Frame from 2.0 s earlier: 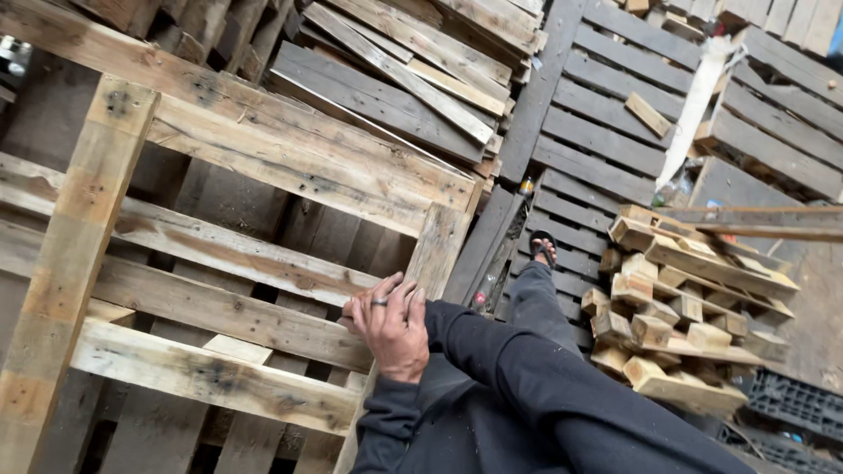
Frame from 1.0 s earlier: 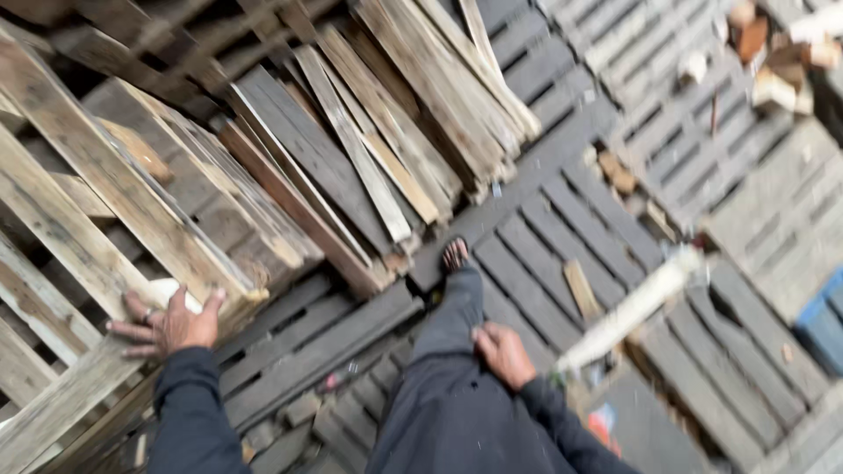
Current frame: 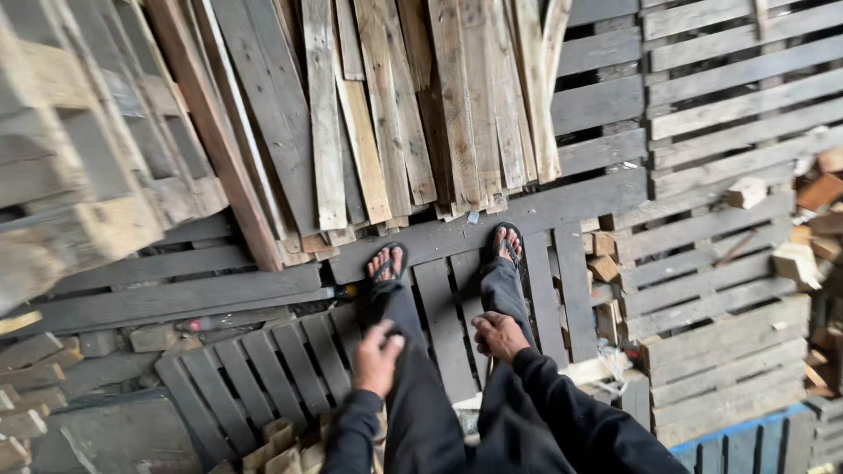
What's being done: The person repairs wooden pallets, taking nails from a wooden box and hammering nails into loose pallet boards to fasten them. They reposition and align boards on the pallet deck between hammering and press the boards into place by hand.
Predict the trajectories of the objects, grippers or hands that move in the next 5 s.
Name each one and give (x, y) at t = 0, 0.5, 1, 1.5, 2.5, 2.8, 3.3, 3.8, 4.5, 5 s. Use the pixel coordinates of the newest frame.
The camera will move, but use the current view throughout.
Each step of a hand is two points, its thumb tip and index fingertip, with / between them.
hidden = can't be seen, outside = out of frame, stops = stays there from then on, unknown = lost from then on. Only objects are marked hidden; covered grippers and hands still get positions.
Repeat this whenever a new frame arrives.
orange-tan wooden plank: hidden hidden hidden hidden (418, 138) (427, 134) (477, 169) (376, 54) outside outside
gray weathered plank with nail holes: hidden hidden hidden hidden hidden (447, 200) (504, 174) outside outside outside
pale gray plank with broken end: hidden hidden hidden hidden (495, 123) (475, 117) hidden hidden hidden hidden
tan plank with rusty grain: hidden hidden hidden hidden (515, 135) (493, 215) hidden hidden hidden hidden
left hand: (401, 334)/(391, 317) (492, 165)/(494, 178) (479, 162)/(442, 162) (490, 155)/(444, 154) (436, 169)/(429, 169) (429, 166)/(426, 167) (499, 241)/(471, 249) (336, 199)/(359, 185) outside (306, 334)/(296, 319)
right hand: (468, 314)/(464, 318) (497, 150)/(521, 142) (483, 146)/(495, 147) (472, 178)/(484, 158) (507, 182)/(506, 179) (489, 182)/(487, 180) (525, 252)/(520, 254) (397, 169)/(406, 163) (7, 192)/(16, 162) (405, 264)/(410, 253)

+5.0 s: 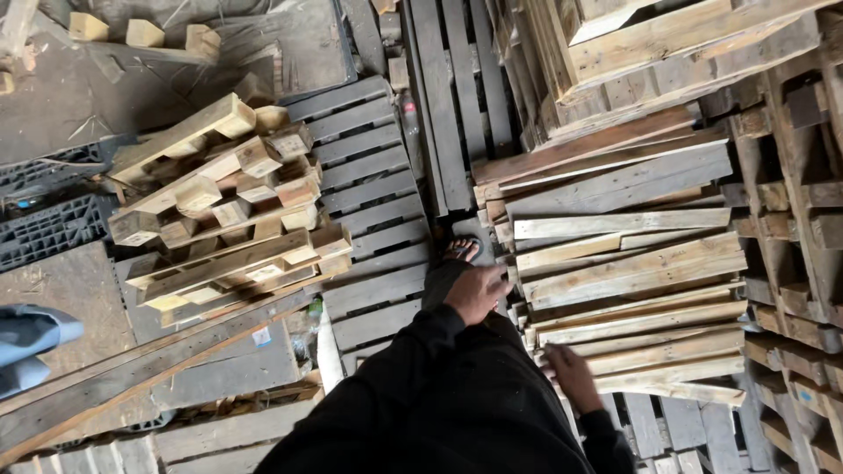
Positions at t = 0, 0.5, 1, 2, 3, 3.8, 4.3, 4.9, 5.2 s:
left hand: (510, 285)/(503, 269) (494, 278)/(493, 262) (353, 114)/(353, 115) outside outside outside outside outside outside
right hand: (547, 346)/(542, 344) (574, 187)/(569, 182) outside outside (612, 81)/(610, 93) (661, 105)/(656, 129) (701, 82)/(706, 99) (640, 99)/(630, 112) (667, 84)/(667, 95)

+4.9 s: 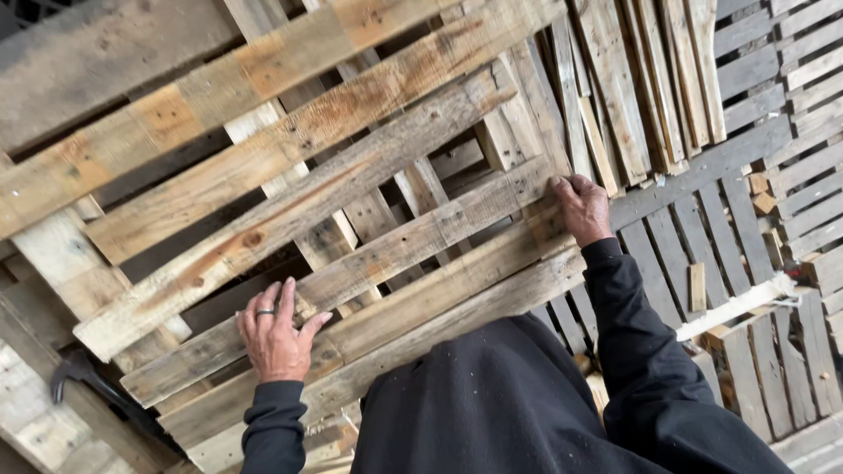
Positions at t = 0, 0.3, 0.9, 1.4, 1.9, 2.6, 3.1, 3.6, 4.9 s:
pale gray plank with broken end: (300, 208) (300, 208) (297, 203) (318, 221) (317, 218) (313, 215) (313, 215) (313, 215) (310, 234)
tan plank with rusty grain: (329, 121) (329, 121) (329, 121) (329, 121) (329, 121) (310, 128) (273, 161) (271, 155) (279, 157)
left hand: (328, 315)/(291, 279) (336, 284)/(291, 254) (261, 268)/(255, 224) (317, 268)/(295, 231) (345, 257)/(311, 222) (291, 184)/(253, 137) (257, 217)/(207, 182) (336, 171)/(301, 131) (387, 228)/(362, 190)
right hand: (555, 175)/(555, 176) (556, 161)/(555, 153) (520, 109)/(518, 89) (529, 115)/(531, 106) (528, 128)/(527, 121) (543, 17)/(549, 7) (503, 54)/(506, 38) (501, 54)/(502, 44) (529, 129)/(528, 119)

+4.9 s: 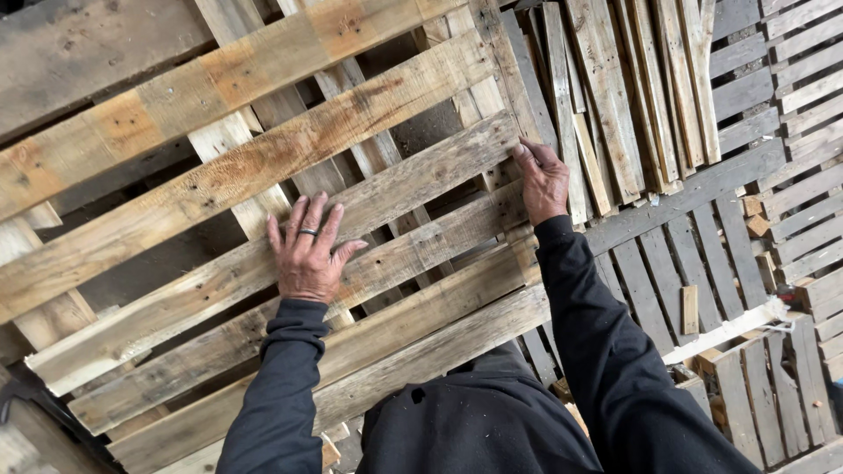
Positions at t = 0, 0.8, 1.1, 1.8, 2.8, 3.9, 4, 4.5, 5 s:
gray weathered plank with nail holes: (329, 292) (317, 297) (313, 295) (321, 293) (321, 293) (321, 293) (321, 293) (309, 305) (297, 290)
pale gray plank with broken end: (279, 253) (287, 241) (287, 241) (287, 241) (280, 253) (270, 222) stops
left hand: (365, 247)/(340, 206) (395, 283)/(379, 251) (395, 277)/(376, 244) (289, 187)/(264, 143) (348, 256)/(332, 212) (337, 233)/(324, 199) (336, 231)/(324, 198) (380, 305)/(370, 268) (367, 279)/(359, 240)
right hand: (518, 149)/(517, 139) (529, 208)/(529, 193) (529, 203)/(527, 190) (481, 69)/(488, 60) (510, 144)/(510, 140) (507, 129)/(505, 131) (506, 129)/(503, 130) (528, 203)/(528, 198) (518, 179)/(518, 174)

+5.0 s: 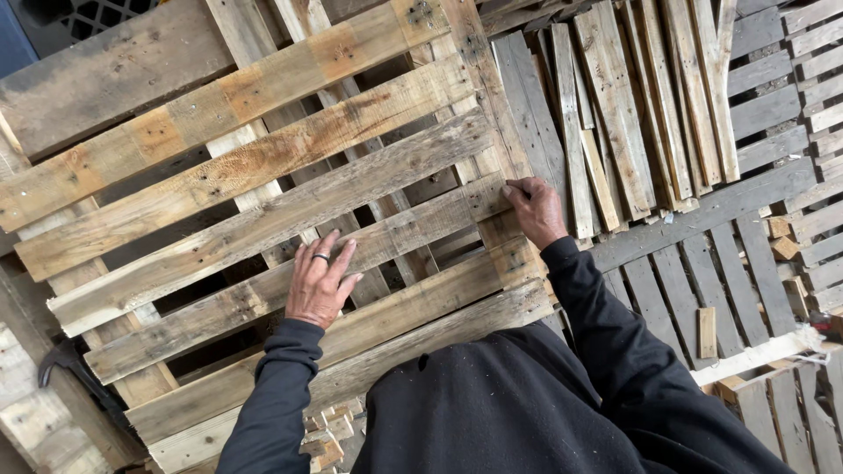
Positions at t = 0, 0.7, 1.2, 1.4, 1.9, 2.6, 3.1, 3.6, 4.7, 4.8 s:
orange-tan wooden plank: (336, 342) (336, 342) (330, 346) (324, 335) (324, 328) (271, 337) stops
gray weathered plank with nail holes: (292, 282) (346, 188) stops
left hand: (359, 277)/(353, 240) (387, 294)/(372, 260) (399, 340)/(399, 298) (397, 323)/(390, 283) (392, 318)/(390, 279) (417, 317)/(403, 294) (270, 327)/(256, 315) (36, 416)/(18, 424) outside outside
right hand: (506, 188)/(508, 184) (532, 206)/(528, 198) (529, 260)/(529, 255) (530, 247)/(530, 242) (527, 248)/(527, 242) (495, 239)/(496, 224) (375, 283)/(373, 274) (155, 388)/(153, 382) (104, 389)/(110, 382) (100, 389)/(104, 381)

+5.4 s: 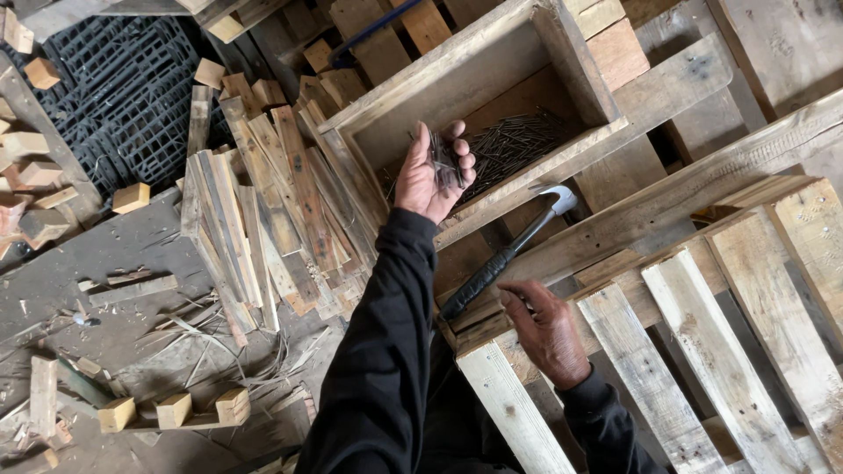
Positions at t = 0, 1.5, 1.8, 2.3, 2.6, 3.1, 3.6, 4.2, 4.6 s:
handful of nails: (443, 161) outside outside outside (552, 464) outside outside (509, 367) hidden
left hand: (419, 129)/(454, 137) (533, 425)/(554, 444) (595, 471)/outside (587, 460)/outside (556, 417)/(562, 445) outside outside (524, 359)/(526, 360) (535, 389)/(536, 371)
right hand: (504, 300)/(501, 287) outside outside outside outside outside outside (524, 331)/(537, 300) (488, 249)/(520, 253)

